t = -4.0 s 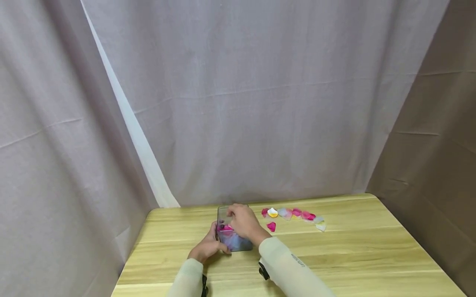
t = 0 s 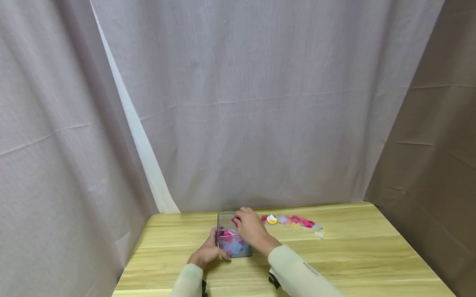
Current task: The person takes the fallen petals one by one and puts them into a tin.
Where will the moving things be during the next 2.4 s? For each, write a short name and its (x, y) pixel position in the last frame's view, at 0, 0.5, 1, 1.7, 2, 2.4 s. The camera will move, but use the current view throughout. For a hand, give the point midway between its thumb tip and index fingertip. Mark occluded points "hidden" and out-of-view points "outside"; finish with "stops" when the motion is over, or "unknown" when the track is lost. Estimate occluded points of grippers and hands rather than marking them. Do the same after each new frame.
dark pink petal: (235, 221) (229, 223) (227, 224) (229, 231) stops
right hand: (242, 220) (236, 221) (235, 220) (236, 217) (236, 215) (253, 218)

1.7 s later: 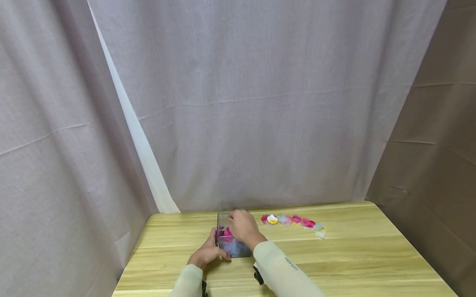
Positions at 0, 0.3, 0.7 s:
right hand: (236, 217) (236, 215) (253, 218)

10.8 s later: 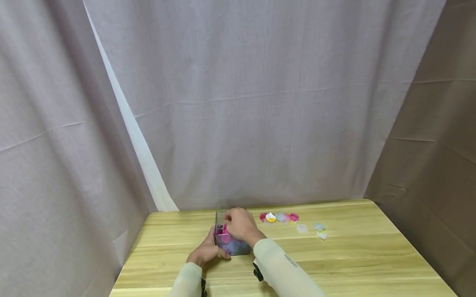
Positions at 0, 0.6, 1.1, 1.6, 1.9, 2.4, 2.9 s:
light blue petal: (319, 227) (319, 227) (319, 227) (319, 227) (317, 224) (314, 220) (312, 215)
right hand: (233, 219) (232, 214) (247, 232) (296, 221) (320, 225) (325, 226) (322, 211)

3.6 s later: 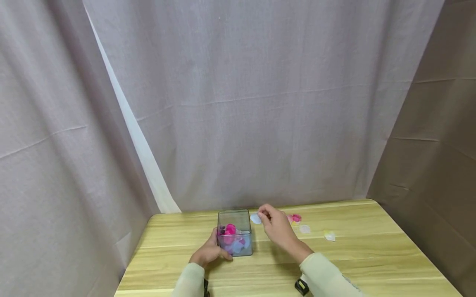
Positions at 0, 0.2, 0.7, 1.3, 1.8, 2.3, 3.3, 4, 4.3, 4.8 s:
light blue petal: (256, 219) (238, 218) (228, 227) hidden hidden hidden hidden hidden hidden hidden
white and pale yellow petal: (329, 236) (329, 236) (329, 236) (329, 236) (329, 236) (329, 236) (329, 236) (307, 231) (295, 229) (278, 225)
right hand: (266, 213) (248, 214) (238, 222) (238, 223) (238, 222) (237, 221) (305, 235) (336, 235) (330, 232) (286, 228)

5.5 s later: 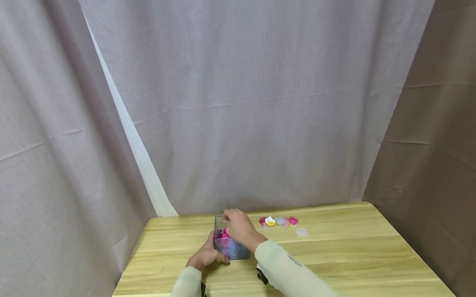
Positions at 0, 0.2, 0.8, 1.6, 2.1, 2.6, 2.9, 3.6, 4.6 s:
translucent pale pink petal: (301, 232) (301, 232) (301, 232) (301, 232) (301, 232) (301, 232) (301, 232) (299, 228) (229, 220)
right hand: (233, 221) (232, 224) (234, 227) (232, 225) (246, 233) (288, 235) (308, 232) (307, 230) (240, 222)

